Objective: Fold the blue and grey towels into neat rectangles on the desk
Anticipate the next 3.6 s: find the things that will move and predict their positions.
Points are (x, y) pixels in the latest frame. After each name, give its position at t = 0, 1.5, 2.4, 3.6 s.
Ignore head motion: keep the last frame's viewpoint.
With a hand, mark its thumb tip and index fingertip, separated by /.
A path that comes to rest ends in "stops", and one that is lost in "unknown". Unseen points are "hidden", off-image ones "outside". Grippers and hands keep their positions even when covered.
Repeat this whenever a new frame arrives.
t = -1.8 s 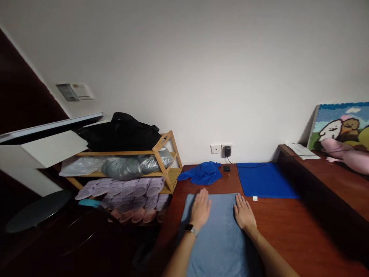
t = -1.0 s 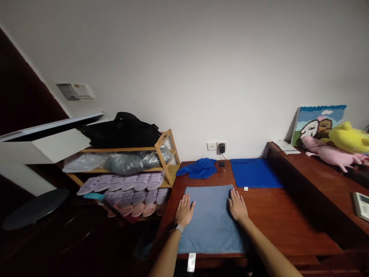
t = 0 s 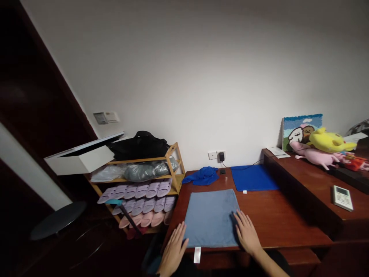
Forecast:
left hand: (187, 240)/(186, 224) (193, 195)/(194, 196) (201, 203)/(199, 195) (192, 209)/(190, 202)
right hand: (237, 226)/(233, 214) (233, 191)/(231, 193) (231, 202)/(232, 195) (230, 199)/(232, 192)

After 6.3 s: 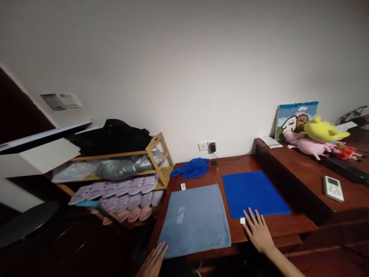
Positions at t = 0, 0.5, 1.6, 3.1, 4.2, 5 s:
grey-blue towel: (195, 218) (195, 218) outside (259, 205) (247, 176) (245, 170)
blue towel with white tag: (253, 193) (261, 217) (261, 217) hidden hidden hidden
left hand: (158, 263)/(168, 248) (160, 262)/(167, 247) (190, 225)/(191, 221) (234, 241)/(240, 233) (172, 212)/(173, 203) (172, 212)/(173, 203)
right hand: (243, 226)/(243, 212) (235, 256)/(230, 239) (297, 210)/(284, 203) (297, 231)/(293, 228) (238, 185)/(238, 177) (221, 176)/(219, 172)

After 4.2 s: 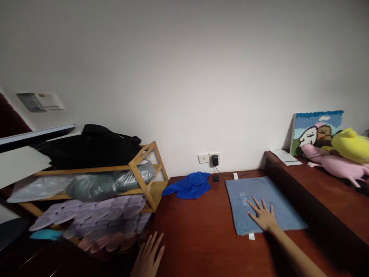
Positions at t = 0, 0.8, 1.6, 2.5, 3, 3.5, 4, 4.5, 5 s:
grey-blue towel: (261, 202) (258, 195) stops
long blue towel: (190, 185) (190, 185) (225, 250) outside outside outside outside (234, 235) (226, 264)
left hand: (160, 249)/(163, 234) (160, 251)/(163, 235) (175, 267)/(184, 246) outside outside outside outside (79, 245)/(101, 225) outside
right hand: (248, 212)/(248, 201) (227, 198)/(223, 192) outside outside unknown

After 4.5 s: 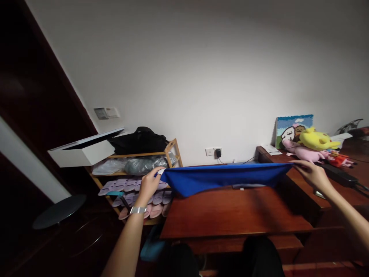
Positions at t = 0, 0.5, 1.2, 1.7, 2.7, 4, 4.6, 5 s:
long blue towel: (225, 177) (224, 210) (222, 214) stops
left hand: (161, 173)/(165, 170) (171, 237)/(180, 229) (178, 213)/(181, 207) (185, 199)/(184, 192) (186, 199)/(184, 193) (184, 198)/(183, 192) (188, 220)/(187, 210) (188, 219)/(188, 209)
right hand: (293, 167)/(290, 164) (282, 224)/(278, 223) (267, 204)/(265, 201) (259, 196)/(260, 190) (230, 196)/(231, 190) (265, 197)/(266, 191) (213, 211)/(216, 203) (274, 211)/(274, 203)

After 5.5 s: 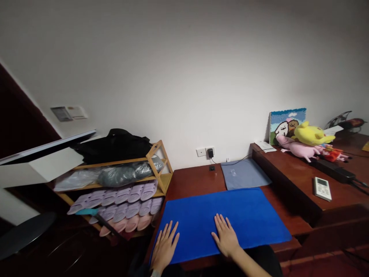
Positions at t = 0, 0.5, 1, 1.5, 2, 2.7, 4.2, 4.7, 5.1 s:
long blue towel: (217, 222) (217, 222) (217, 222) (217, 223) (206, 224) (188, 232) (209, 246) (213, 238) (206, 214)
left hand: (177, 235)/(176, 222) (174, 235)/(176, 223) (277, 240)/(276, 231) (274, 232)/(279, 233) (239, 230)/(237, 230) (145, 275)/(149, 274) (147, 218)/(151, 212) (147, 230)/(148, 223) (175, 187)/(176, 185)
right hand: (212, 231)/(214, 216) (265, 195)/(264, 192) (262, 190)/(257, 187) (258, 186)/(258, 187) (237, 174)/(236, 175) (168, 206)/(165, 207) (242, 194)/(239, 188) (255, 201)/(256, 196) (219, 174)/(219, 175)

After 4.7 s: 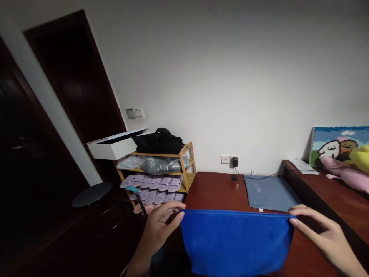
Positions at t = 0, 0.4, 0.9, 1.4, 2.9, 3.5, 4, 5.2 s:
long blue towel: (237, 242) (226, 220) (227, 226) (221, 228) stops
left hand: (183, 212)/(183, 207) (201, 185)/(201, 184) (216, 208)/(217, 200) (216, 227)/(215, 219) (212, 204)/(211, 197) (223, 205)/(222, 196) (218, 206)/(215, 198) (226, 208)/(223, 200)
right hand: (289, 220)/(289, 216) (244, 184)/(244, 184) (228, 238)/(233, 225) (238, 218)/(240, 208) (239, 210)/(243, 204) stops

